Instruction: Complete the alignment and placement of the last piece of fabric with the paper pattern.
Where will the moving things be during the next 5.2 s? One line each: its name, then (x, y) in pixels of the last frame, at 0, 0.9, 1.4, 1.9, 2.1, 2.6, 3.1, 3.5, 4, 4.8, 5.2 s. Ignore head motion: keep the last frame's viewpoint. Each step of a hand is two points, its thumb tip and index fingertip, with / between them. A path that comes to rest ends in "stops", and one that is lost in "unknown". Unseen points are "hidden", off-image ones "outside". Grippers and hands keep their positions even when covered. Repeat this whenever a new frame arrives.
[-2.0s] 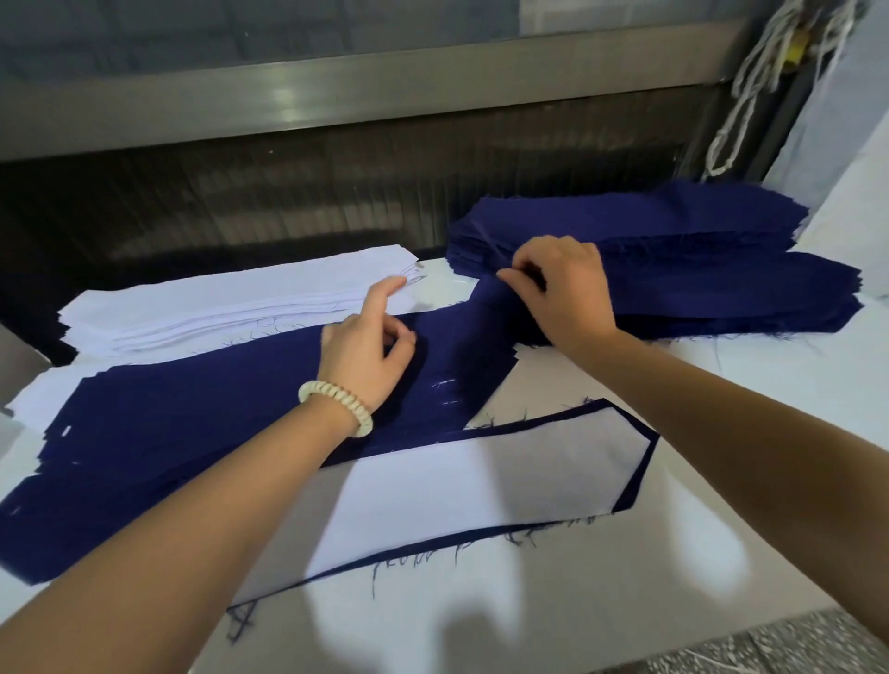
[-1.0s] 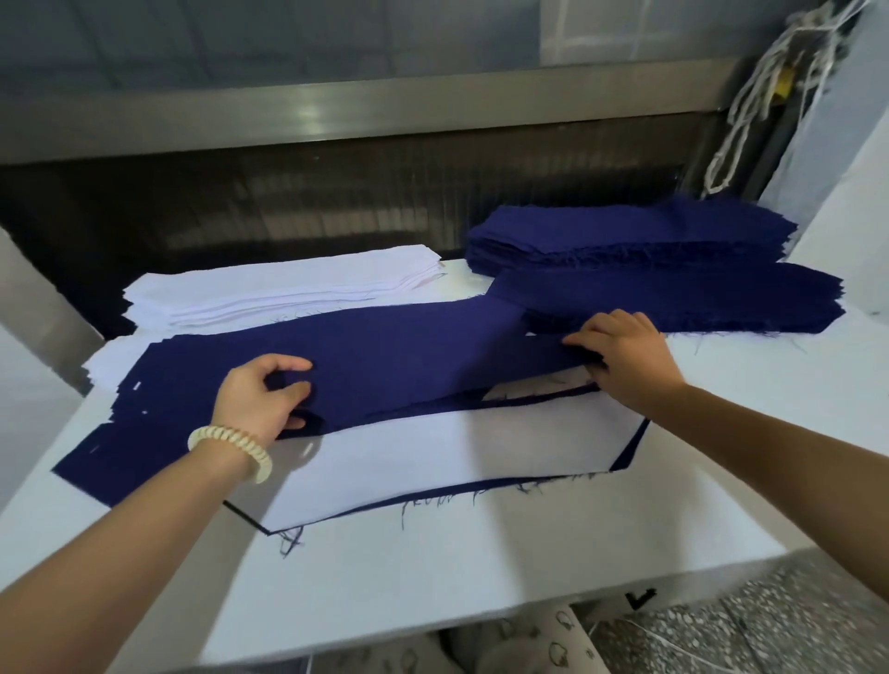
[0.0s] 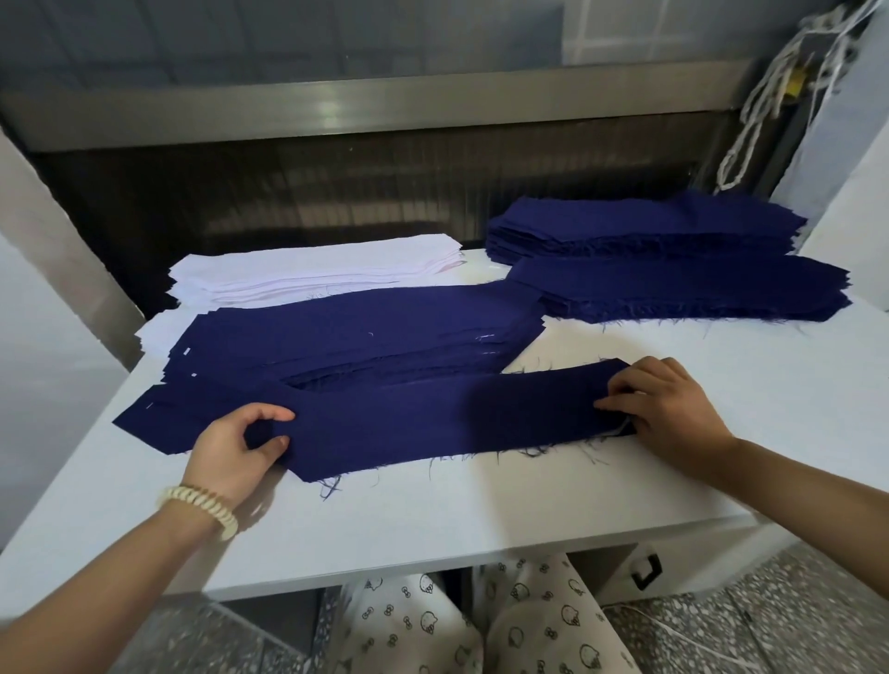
navy fabric piece: (456, 417) (455, 417) (446, 412) (434, 379) (430, 361) (394, 324) (365, 302) (366, 317) stops
left hand: (283, 440)/(291, 418) (290, 443)/(257, 403) (289, 411)/(259, 357) (279, 398)/(265, 383) (279, 378)/(263, 374) (236, 332)/(237, 319) (220, 308)/(223, 295) (219, 326)/(232, 326) (314, 323)/(269, 348) (441, 310)/(429, 296) (453, 314)/(446, 294)
right hand: (639, 417)/(605, 402) (613, 389)/(627, 351) (628, 378)/(603, 352) (637, 359)/(633, 338) (630, 346)/(629, 321) (546, 304)/(545, 280) (525, 285)/(525, 260) (507, 296)/(528, 267) (542, 304)/(550, 278) (564, 281)/(561, 273) (568, 267)/(572, 282)

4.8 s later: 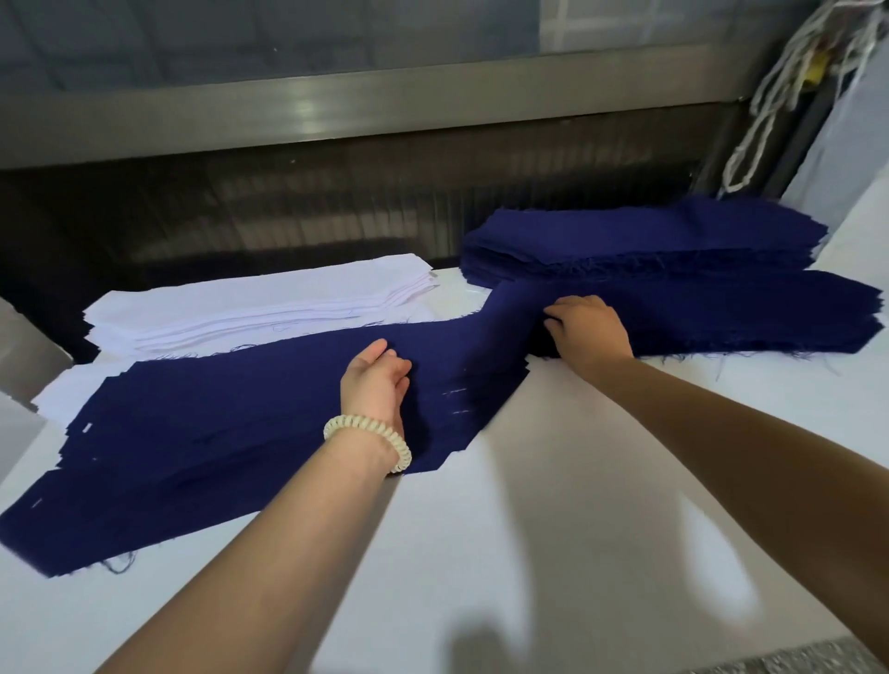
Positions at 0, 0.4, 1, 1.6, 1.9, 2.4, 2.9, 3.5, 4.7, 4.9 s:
navy fabric piece: (688, 308) (690, 307) (650, 329) (530, 383) (513, 456) (452, 493) (436, 521) stops
left hand: (401, 363)/(388, 342) (417, 365)/(408, 339) (454, 394)/(468, 351) (359, 413)/(389, 448) (323, 477)/(327, 475) (250, 530)/(236, 530) (224, 486)/(198, 459) (230, 346)/(213, 328) (233, 354)/(228, 361) (213, 348)/(206, 347)
right hand: (550, 313)/(547, 301) (555, 297)/(559, 313) (491, 376)/(495, 374) (560, 406)/(524, 358) (521, 482)/(467, 443) (476, 489)/(447, 442) (454, 415)/(432, 387) (388, 325)/(392, 293) (389, 324)/(394, 333) (388, 306)/(394, 331)

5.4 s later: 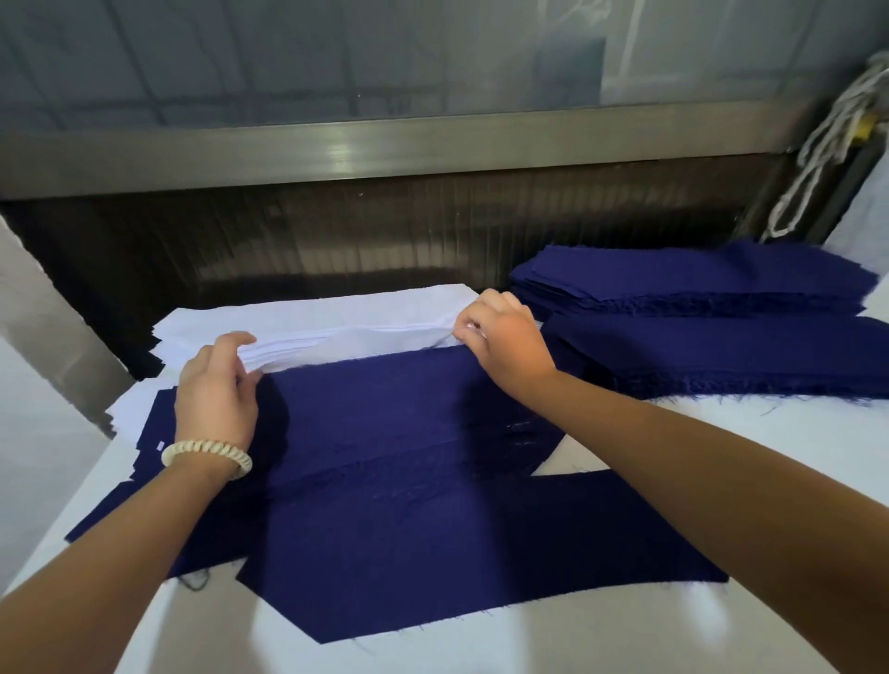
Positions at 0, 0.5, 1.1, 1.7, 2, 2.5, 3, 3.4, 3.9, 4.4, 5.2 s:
white paper pattern: (340, 347) (409, 377) (474, 485) (492, 537) (492, 540) (500, 540) (502, 539) (484, 547) stops
left hand: (246, 369)/(251, 347) (291, 389)/(267, 401) (326, 481)/(314, 491) (346, 529)/(323, 538) (341, 545)/(325, 541) (342, 540)/(331, 528) (341, 542)/(341, 522) (319, 462)/(325, 452) (308, 376)/(307, 359) (309, 377)/(308, 369) (285, 362)/(283, 367)
right hand: (464, 323)/(460, 333) (534, 342)/(544, 346) (662, 423)/(675, 422) (671, 471)/(674, 473) (679, 478)/(677, 476) (684, 482)/(676, 474) (674, 472)/(679, 467) (551, 398)/(545, 355) (450, 347)/(452, 323) (455, 357)/(444, 355) (446, 341)/(435, 349)

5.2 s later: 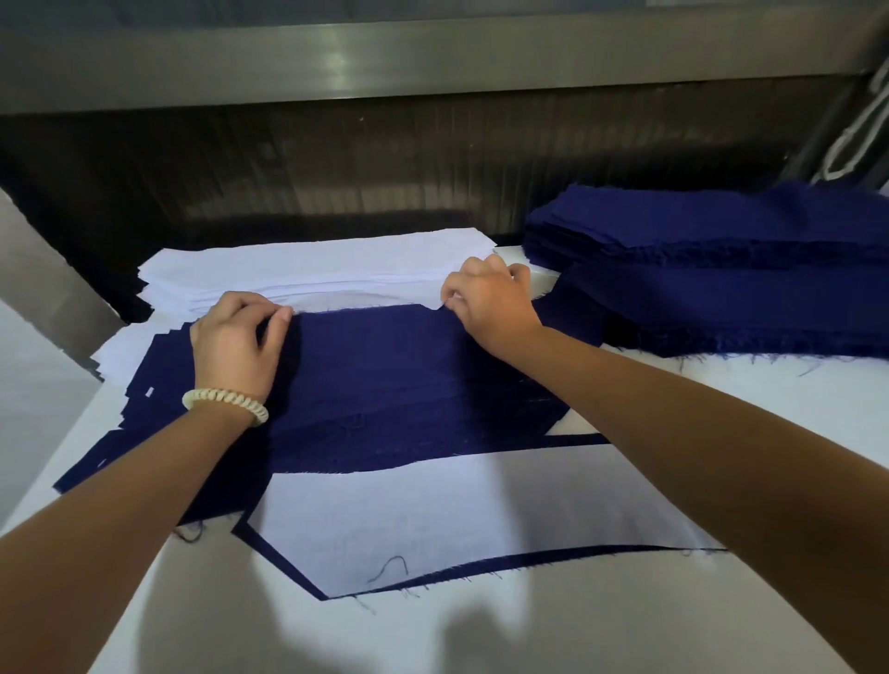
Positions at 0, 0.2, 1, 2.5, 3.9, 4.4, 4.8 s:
white paper pattern: (340, 303) (341, 298) (381, 314) (499, 481) (498, 486) stops
left hand: (279, 308)/(277, 314) (280, 316)/(280, 315) (295, 334)/(295, 330) (325, 489)/(287, 504) (317, 505)/(308, 498) (346, 479)/(359, 446) (418, 400)/(440, 394)
right hand: (455, 289)/(443, 298) (449, 282)/(447, 288) (510, 260)/(525, 267) (701, 451)/(687, 429) (715, 473)/(688, 428) (673, 366)/(672, 321) (619, 311)/(624, 287)

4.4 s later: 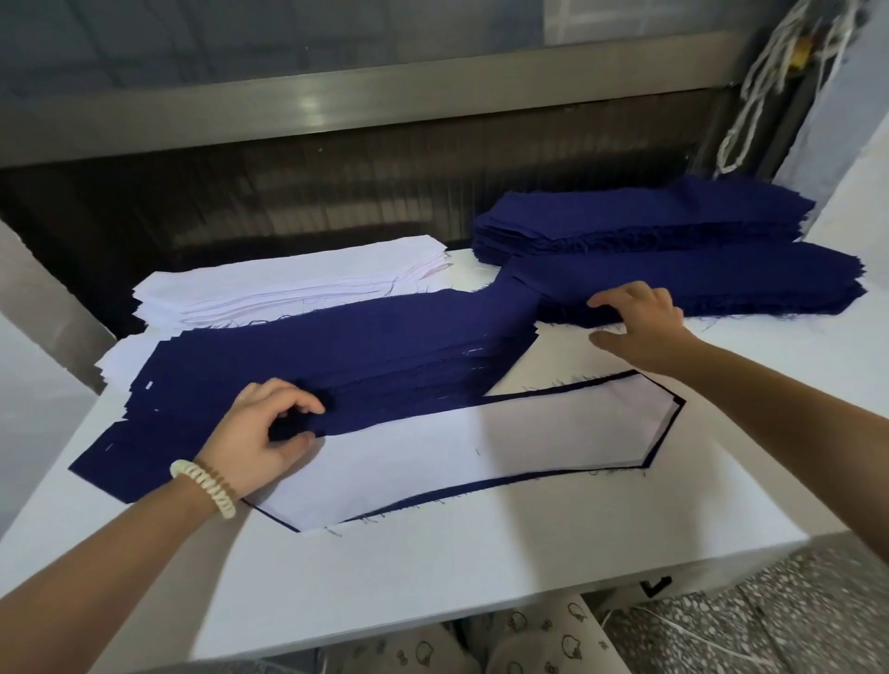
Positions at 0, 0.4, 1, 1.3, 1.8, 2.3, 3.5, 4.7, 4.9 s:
navy fabric piece: (683, 272) (683, 272) (682, 277) (665, 272) (648, 282) (569, 333) (439, 436) (450, 446) (450, 446)
left hand: (315, 438)/(325, 410) (377, 375)/(394, 368) (402, 371)/(420, 362) (406, 372)/(422, 362) (416, 349)/(411, 308) (393, 345)/(419, 344) (262, 460)/(274, 444) (261, 489)/(271, 475) (265, 481)/(272, 462)
right hand: (589, 331)/(587, 296) (546, 292)/(551, 273) (574, 283)/(568, 280) (563, 274)/(597, 280) (523, 286)/(534, 290) (505, 369)/(488, 342) (651, 395)/(617, 396) (652, 413)/(618, 416) (684, 412)/(631, 400)

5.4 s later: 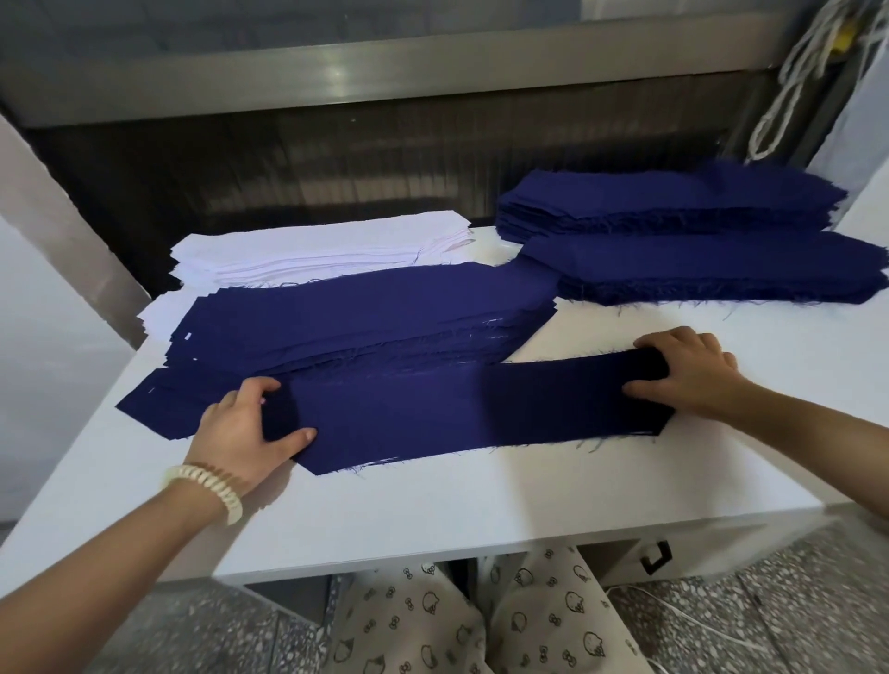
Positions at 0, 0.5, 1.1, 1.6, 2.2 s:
navy fabric piece: (465, 406) (455, 395) (409, 303) (379, 290) (374, 299)
left hand: (309, 433)/(274, 388) (285, 396)/(267, 365) (243, 312)/(212, 297) (225, 289)/(227, 283) (203, 300)/(199, 312)
right hand: (621, 383)/(635, 340) (630, 374)/(630, 369) (577, 278)/(579, 269) (516, 260)/(516, 249) (511, 273)/(517, 241)

